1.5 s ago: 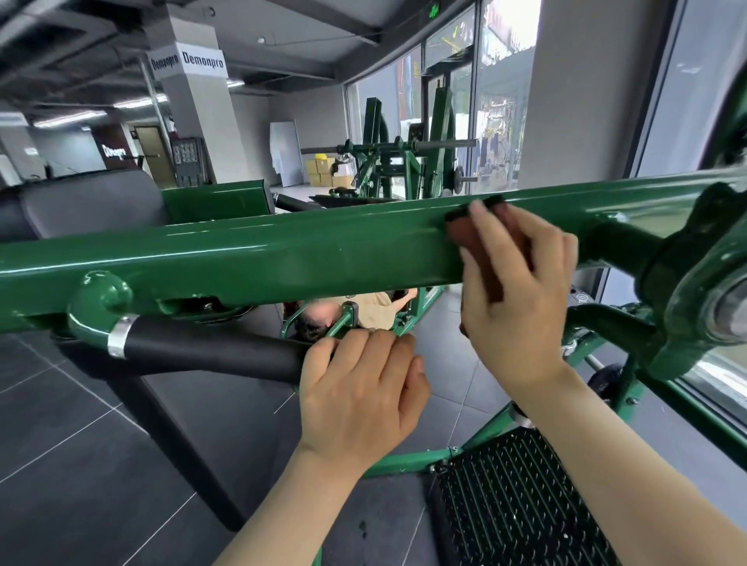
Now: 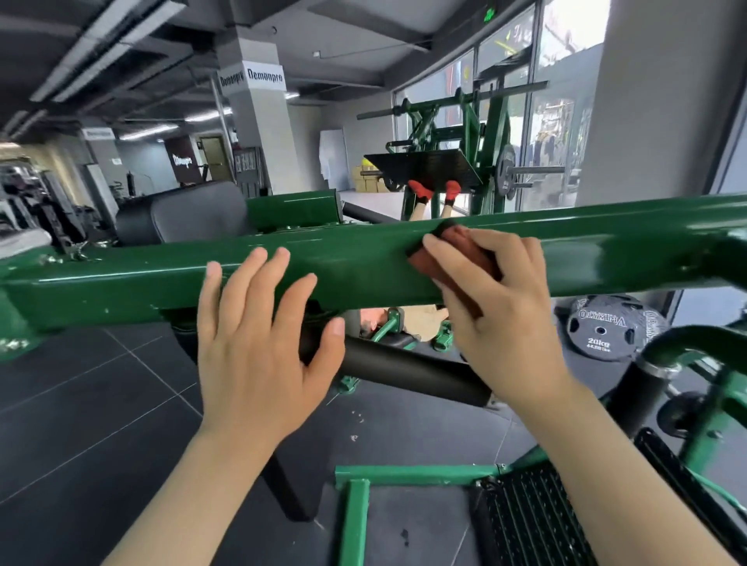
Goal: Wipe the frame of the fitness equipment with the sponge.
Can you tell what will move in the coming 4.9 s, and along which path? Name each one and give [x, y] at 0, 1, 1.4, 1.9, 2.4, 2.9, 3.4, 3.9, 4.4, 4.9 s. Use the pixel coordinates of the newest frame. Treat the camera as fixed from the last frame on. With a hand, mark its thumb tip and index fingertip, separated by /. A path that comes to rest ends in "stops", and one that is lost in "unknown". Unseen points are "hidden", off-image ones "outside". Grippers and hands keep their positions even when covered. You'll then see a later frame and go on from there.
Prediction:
reddish-brown sponge cloth with black edge: [458, 254] [373, 249] [257, 253] [116, 279] [150, 286] [105, 299] [101, 294] [169, 299] [171, 326] [103, 326]
left hand: [322, 308]/[294, 277] [303, 364]/[303, 308] [177, 358]/[168, 301] [96, 356]/[84, 305] [42, 330]/[20, 284] [82, 324]/[38, 277] [75, 323]/[36, 279] stops
right hand: [453, 273]/[438, 235] [382, 274]/[359, 235] [278, 281]/[237, 238] [136, 311]/[90, 266] [154, 302]/[138, 268] [105, 305]/[96, 276] [113, 308]/[103, 279] [174, 311]/[167, 278] [176, 337]/[169, 305] [117, 342]/[95, 310]

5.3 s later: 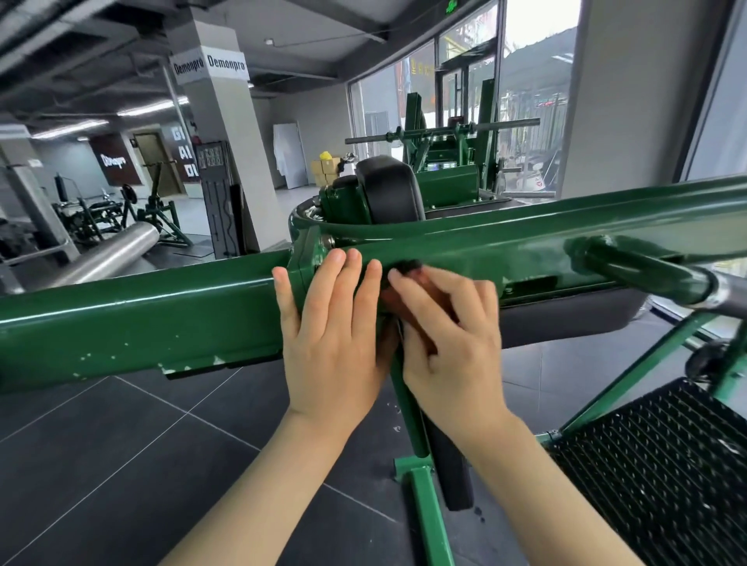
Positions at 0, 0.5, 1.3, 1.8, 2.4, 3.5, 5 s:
reddish-brown sponge cloth with black edge: [414, 292] [486, 284] outside outside outside hidden outside
left hand: [366, 303]/[352, 258] [384, 308]/[356, 259] outside outside outside outside outside
right hand: [425, 306]/[404, 271] [490, 305]/[486, 260] outside outside outside unknown

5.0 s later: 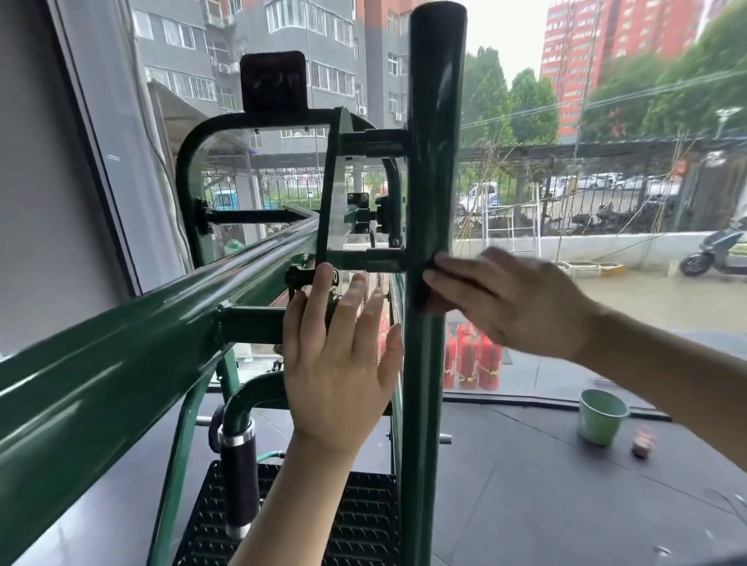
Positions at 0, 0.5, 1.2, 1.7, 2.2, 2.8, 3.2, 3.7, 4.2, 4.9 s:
reddish-brown sponge cloth with black edge: [437, 294] [439, 290] [428, 380] [464, 379] [447, 383] [452, 303] [447, 297] [450, 321] [431, 396] [437, 430]
left hand: [385, 321]/[364, 295] [387, 328]/[368, 295] [401, 335]/[373, 295] [417, 337]/[373, 300] [422, 341]/[372, 307] [436, 358]/[380, 312] [441, 371]/[383, 317] [437, 362]/[383, 316] [420, 403]/[373, 332] [418, 479]/[387, 400]
right hand: [461, 287]/[434, 262] [462, 287]/[437, 260] [447, 374]/[413, 358] [446, 407]/[408, 400] [463, 368]/[422, 369] [464, 309]/[438, 287] [463, 300]/[435, 280] [465, 330]/[438, 303] [444, 407]/[417, 386] [453, 435]/[428, 414]

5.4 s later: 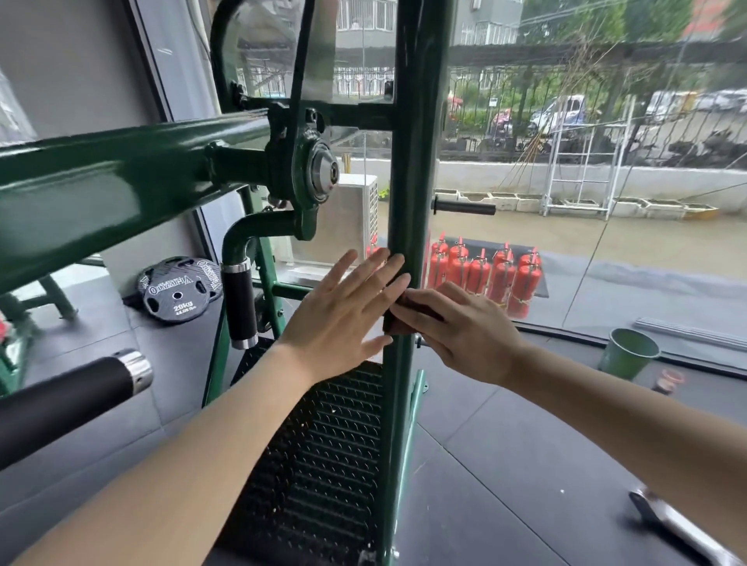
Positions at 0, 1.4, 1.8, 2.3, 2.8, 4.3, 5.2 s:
reddish-brown sponge cloth with black edge: [409, 315] [392, 350] [392, 353] [391, 393] [399, 397] [400, 449] [387, 455]
left hand: [392, 331]/[399, 266] [386, 350]/[414, 308] [386, 357]/[412, 313] [371, 370]/[402, 334] [383, 391]/[404, 350] [381, 436]/[399, 399] [380, 436]/[399, 405]
right hand: [421, 319]/[396, 301] [421, 347]/[392, 342] [419, 347]/[389, 347] [411, 390]/[383, 391] [415, 389]/[391, 391] [404, 447]/[390, 446] [400, 453]/[387, 444]

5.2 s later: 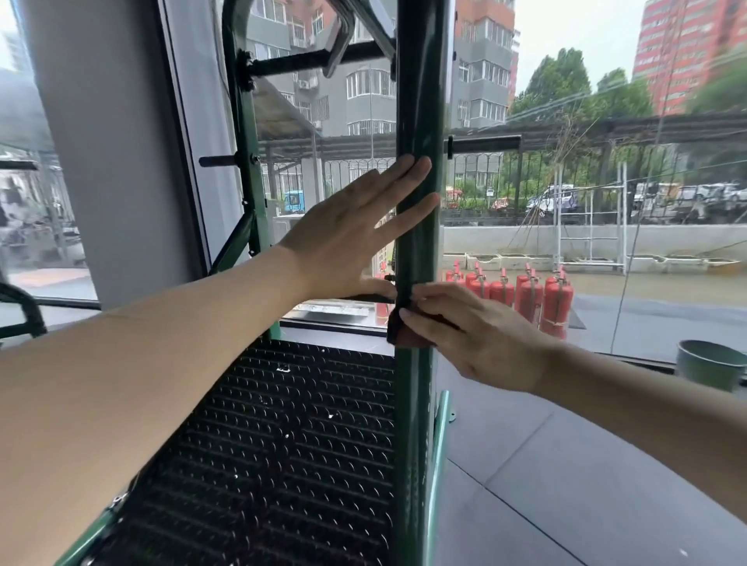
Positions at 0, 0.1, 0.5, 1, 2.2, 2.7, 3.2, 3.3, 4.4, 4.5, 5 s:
reddish-brown sponge cloth with black edge: [411, 327] [421, 382] [410, 365] [417, 347] [421, 434] [430, 405] [435, 423] [435, 426] [430, 473] [432, 430] [417, 459]
left hand: [398, 288]/[428, 188] [399, 297]/[427, 199] [385, 302]/[431, 244] [398, 328]/[430, 250] [399, 398]/[419, 330] [396, 410]/[418, 346] [396, 422]/[413, 352] [396, 422]/[412, 354] [392, 446]/[414, 384] [392, 445]/[415, 385] [383, 434]/[415, 386]
right hand: [433, 321]/[410, 306] [437, 365]/[402, 364] [437, 354]/[406, 345] [445, 337]/[412, 322] [445, 420]/[410, 413] [452, 409]/[431, 386] [449, 424]/[436, 400] [451, 427]/[435, 406] [452, 470]/[427, 454] [452, 427]/[436, 410] [443, 456]/[417, 438]

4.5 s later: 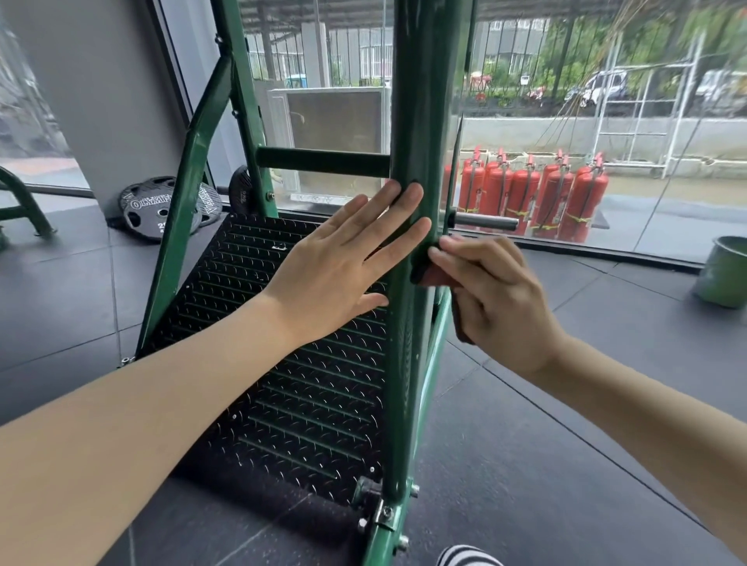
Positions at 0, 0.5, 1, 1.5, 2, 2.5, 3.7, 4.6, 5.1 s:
reddish-brown sponge cloth with black edge: [434, 272] [414, 305] [399, 308] [437, 323] [435, 311] [404, 363] [418, 402] [399, 455] [273, 523]
left hand: [385, 292]/[416, 207] [374, 280]/[416, 209] [381, 269]/[419, 211] [385, 279]/[419, 213] [383, 309]/[404, 244] [372, 335]/[391, 275] [377, 380]/[384, 303] [364, 458]/[355, 393] outside/[239, 501]
right hand: [461, 269]/[442, 247] [446, 302]/[416, 282] [411, 307]/[401, 287] [413, 336]/[400, 324] [433, 334]/[410, 319] [428, 351]/[400, 345] [416, 411]/[397, 404] [396, 469]/[374, 461] [301, 516]/[271, 509]

